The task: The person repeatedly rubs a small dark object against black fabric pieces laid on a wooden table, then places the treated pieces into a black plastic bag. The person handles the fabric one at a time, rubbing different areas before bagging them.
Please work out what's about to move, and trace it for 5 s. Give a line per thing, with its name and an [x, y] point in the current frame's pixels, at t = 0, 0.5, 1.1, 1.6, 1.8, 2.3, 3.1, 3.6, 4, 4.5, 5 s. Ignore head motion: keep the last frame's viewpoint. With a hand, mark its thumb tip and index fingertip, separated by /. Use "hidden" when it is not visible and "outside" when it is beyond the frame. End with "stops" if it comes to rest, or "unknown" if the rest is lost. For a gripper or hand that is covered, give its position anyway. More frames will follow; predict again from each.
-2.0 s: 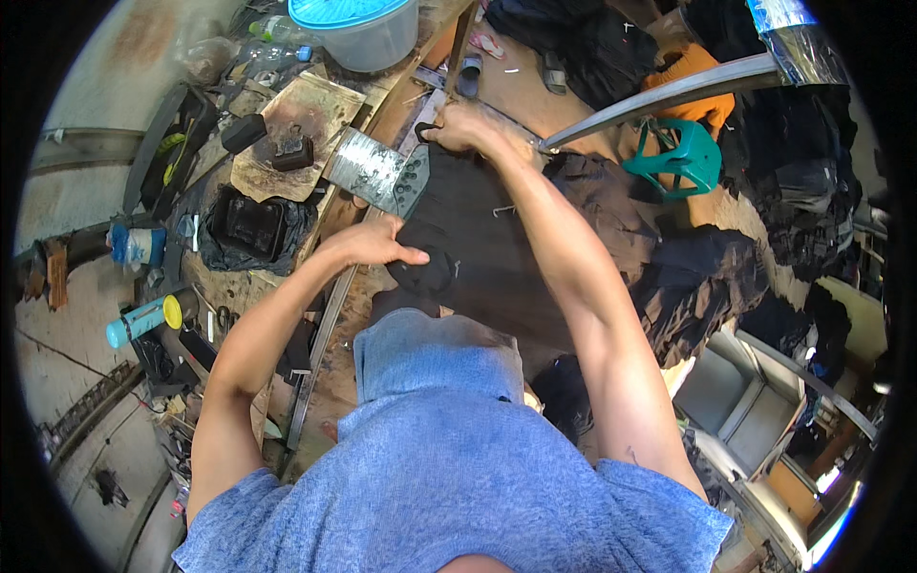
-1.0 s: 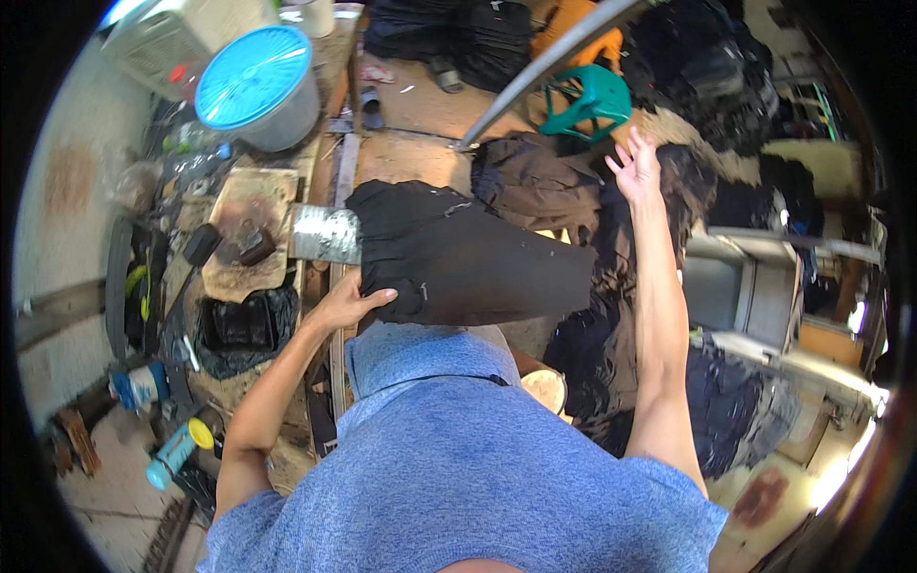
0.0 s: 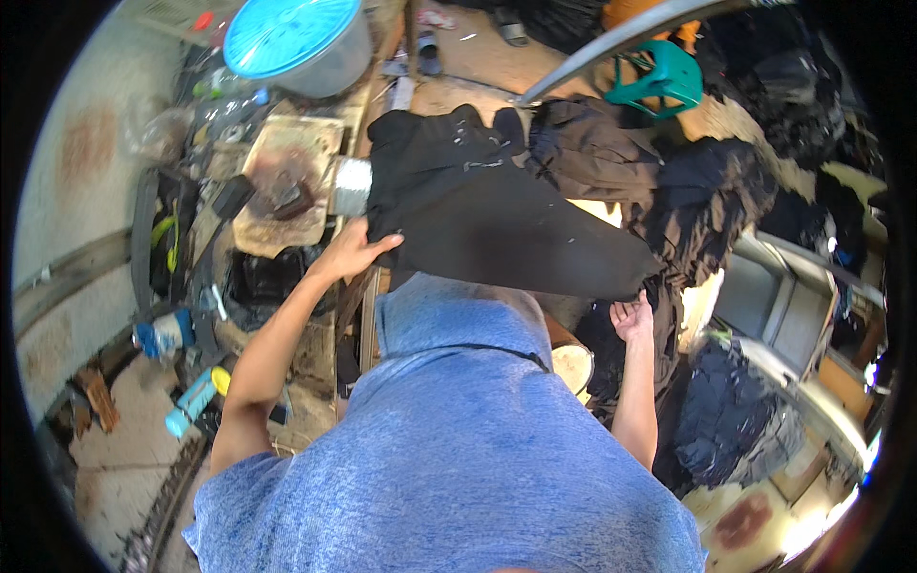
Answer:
black trousers: [487, 222] [488, 216] [479, 174] [482, 233] [459, 197] [481, 194] [503, 200] [473, 224] [493, 222] [466, 228] [491, 226]
black sanding block: [232, 196] [232, 196] [211, 198] [484, 132] [460, 196] [460, 237] [441, 243] [484, 175] [456, 277] [500, 188] [512, 169]
left hand: [398, 241]/[386, 228] [406, 235]/[382, 214] [468, 211]/[449, 173] [489, 149]/[479, 137] [492, 134]/[474, 125] [497, 129]/[473, 121] [502, 128]/[481, 120] [501, 126]/[480, 115] [493, 126]/[464, 116] [483, 123]/[464, 106] [486, 120]/[466, 102]
right hand: [642, 287]/[626, 292] [642, 286]/[638, 307] [237, 217]/[222, 194] [464, 154]/[484, 117] [458, 213]/[465, 175] [457, 255]/[457, 217] [441, 252]/[439, 215] [472, 198]/[485, 165] [457, 297]/[453, 262] [483, 202]/[496, 179] [503, 183]/[521, 157]

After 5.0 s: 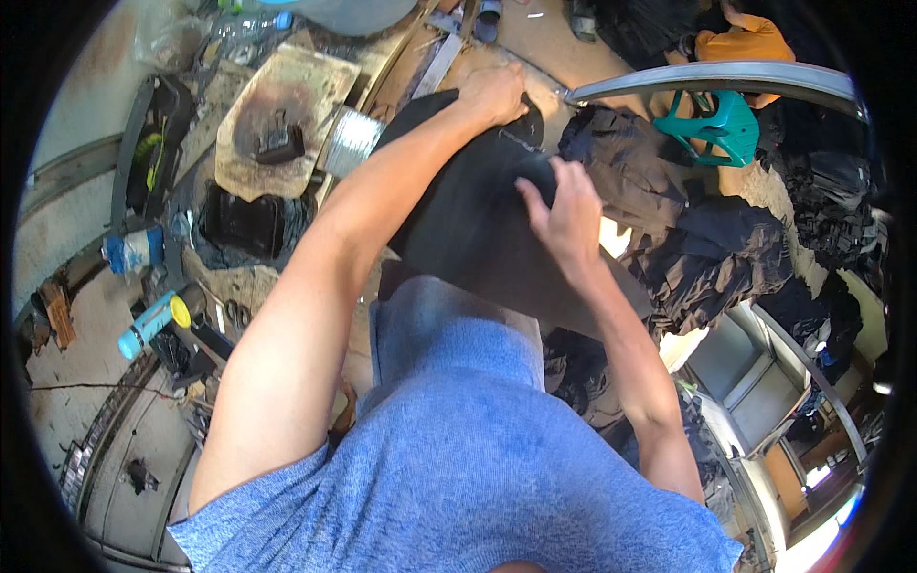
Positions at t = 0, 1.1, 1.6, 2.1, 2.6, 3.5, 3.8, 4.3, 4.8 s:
black trousers: [494, 222] [496, 213] [485, 232] [486, 233] [513, 245] [528, 252] [506, 244] [505, 245] [513, 247]
black sanding block: [536, 176] [498, 260] [532, 211] [538, 219] [623, 283] [630, 265] [642, 254] [572, 297] [582, 286]
left hand: [526, 108]/[511, 82] [497, 140]/[489, 111] [547, 192]/[538, 183] [542, 194]/[530, 183] [564, 217]/[559, 206] [576, 232]/[562, 220] [567, 223]/[549, 211] stops
right hand: [521, 187]/[551, 165] [484, 275]/[499, 239] [518, 230]/[545, 204] [521, 232]/[546, 201] [606, 289]/[634, 270] [631, 259]/[624, 256] [624, 267]/[645, 250] [567, 307]/[573, 270] [582, 300]/[586, 266]

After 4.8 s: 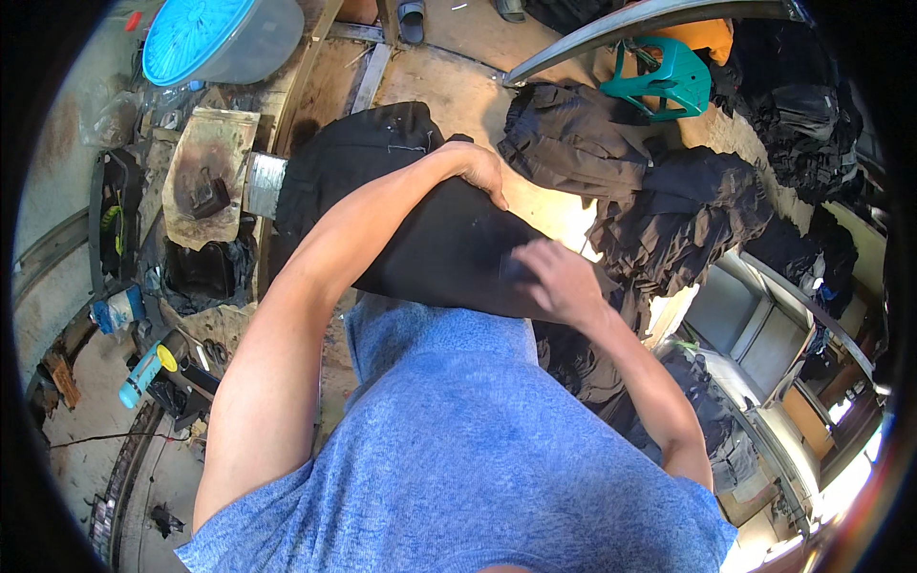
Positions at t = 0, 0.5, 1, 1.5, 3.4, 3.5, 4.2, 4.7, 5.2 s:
black trousers: [444, 244] [451, 242] [445, 245] [445, 245] [420, 216] [396, 240] [409, 217] [402, 229] [402, 229]
black sanding block: [517, 269] [521, 231] [492, 197] [169, 163] stops
brown block with binder clip: [209, 198] [209, 198] [209, 198] [209, 198] [344, 297] [366, 207] [395, 279] [428, 270] [462, 186]
left hand: [501, 211]/[487, 197] [496, 210]/[481, 198] [429, 175]/[426, 145] [320, 346]/[310, 339] [335, 204]/[345, 167] [333, 199]/[345, 163] [325, 196]/[338, 162] [309, 220]/[285, 183] [317, 313]/[303, 298]
right hand: [522, 284]/[517, 248] [533, 264]/[527, 229] [481, 227]/[497, 180] [186, 154]/[183, 111] [355, 280]/[351, 263] [364, 215]/[374, 193] [404, 284]/[403, 273] [430, 278]/[438, 261] [467, 200]/[474, 175]

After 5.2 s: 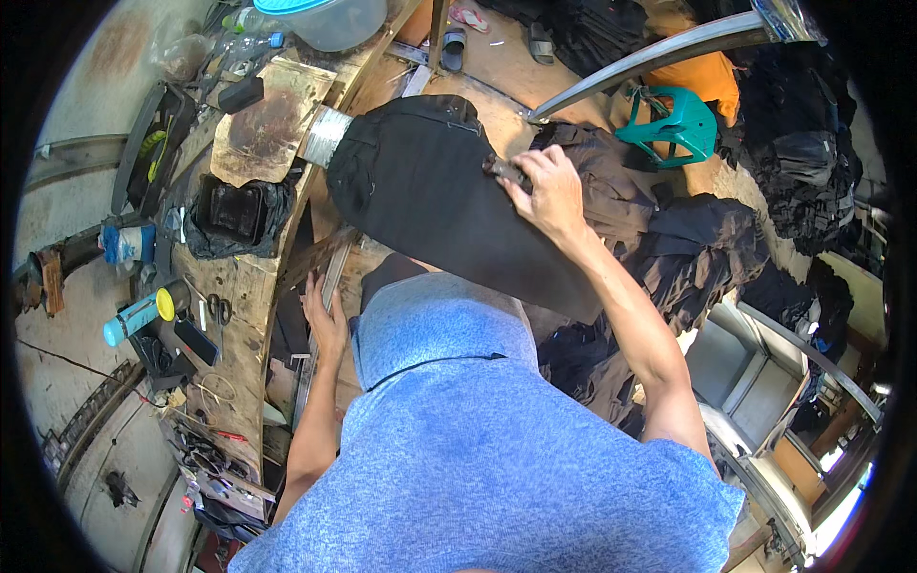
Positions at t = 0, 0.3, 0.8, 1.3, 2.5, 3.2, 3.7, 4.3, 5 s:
black trousers: [447, 201] [447, 201] [447, 201] [447, 201] [478, 198] [439, 216] [501, 247] [626, 214] [598, 184]
brown block with binder clip: [504, 170] [516, 248] [537, 251] [557, 241] [273, 141] [275, 132] stops
left hand: [334, 290]/[321, 275] [342, 318]/[331, 307] [354, 323]/[345, 317] [353, 304]/[347, 301] [371, 236]/[363, 228] [364, 125]/[373, 120] [529, 232]/[533, 217] [715, 247]/[707, 255] [599, 169]/[603, 150]
right hand: [506, 185]/[515, 163] [519, 260]/[525, 239] [549, 264]/[544, 241] [570, 256]/[565, 233] [270, 153]/[282, 117] [581, 316]/[559, 314] [619, 341]/[606, 339] [506, 377]/[505, 375] [501, 383]/[506, 383]

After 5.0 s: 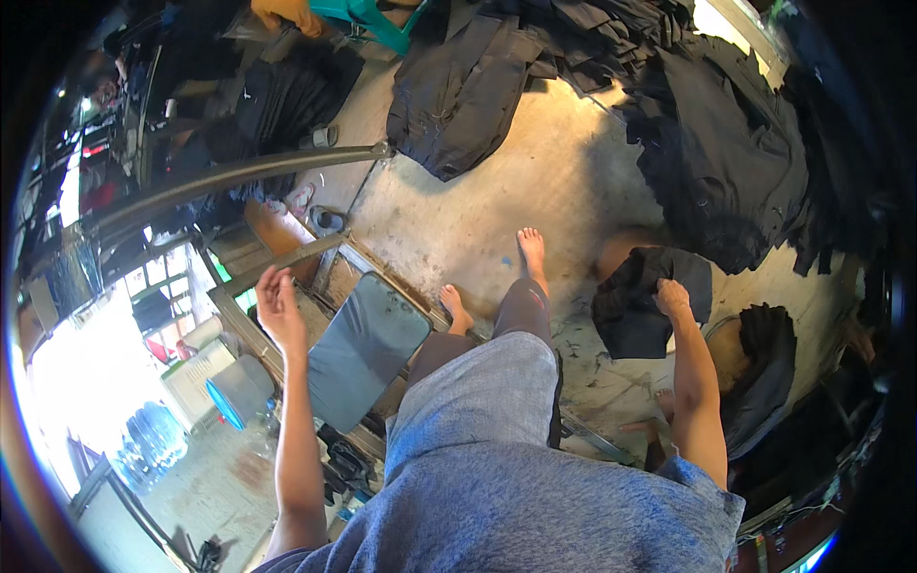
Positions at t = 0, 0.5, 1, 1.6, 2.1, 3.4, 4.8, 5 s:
black trousers: [648, 301] [607, 322] [393, 279] [347, 382] [356, 362] [305, 424] [381, 365] [366, 345]
black sanding block: [287, 436] [287, 436] [287, 436] [287, 436] [287, 436] [244, 418] [321, 370] [344, 431]
left hand: [289, 276]/[278, 265] [599, 375]/[593, 296] [453, 345]/[461, 315] [361, 420]/[367, 407] [349, 427]/[355, 405] [313, 422]/[304, 424] [306, 303]/[315, 302] [307, 303]/[314, 300]
right hand: [652, 297]/[659, 288] [642, 309]/[658, 310] [341, 240]/[354, 233] [295, 374]/[297, 360] [423, 330]/[398, 302] [249, 424]/[244, 403] [333, 376]/[317, 359] [354, 430]/[335, 413]

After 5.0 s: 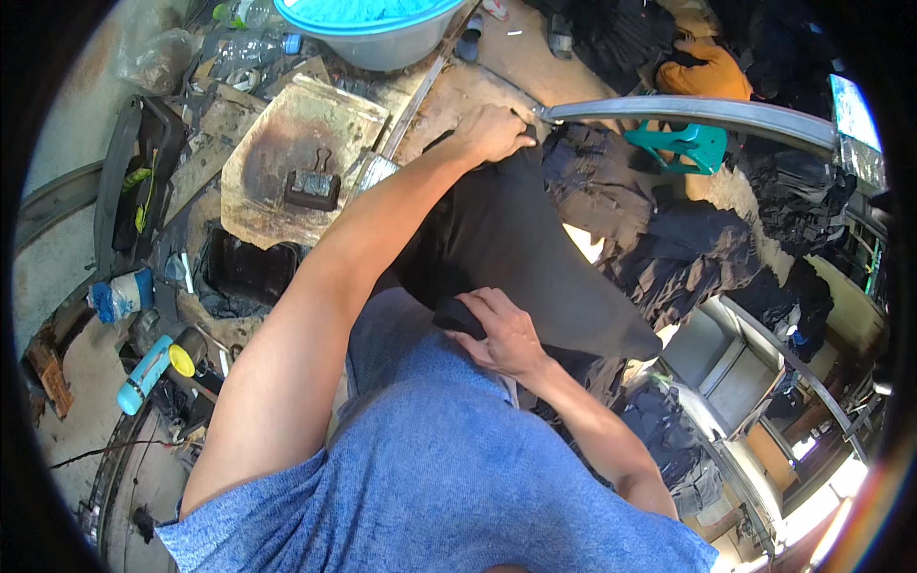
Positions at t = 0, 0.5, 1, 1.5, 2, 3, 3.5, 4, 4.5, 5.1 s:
black trousers: [509, 251] [487, 264] [490, 260] [485, 233] [487, 233] [490, 251] [485, 248] [483, 258] [488, 256] [491, 256]
black sanding block: [458, 315] [499, 229] [522, 219] [494, 273] [507, 270] [521, 289] [540, 281] [553, 245] [572, 284] [579, 322]
left hand: [531, 144]/[512, 135] [535, 145]/[516, 133] [530, 142]/[510, 130] [527, 144]/[506, 129] [522, 140]/[501, 127] [522, 145]/[500, 134] [520, 144]/[499, 132] [516, 143]/[498, 131] [514, 141]/[496, 128] [507, 143]/[490, 126]
right hand: [455, 320]/[463, 279] [477, 235]/[502, 203] [506, 232]/[530, 207] [478, 284]/[495, 252] [492, 285]/[513, 255] [514, 300]/[528, 266] [523, 289]/[543, 258] [539, 273]/[563, 247] [565, 305]/[581, 278] [571, 325]/[581, 294]

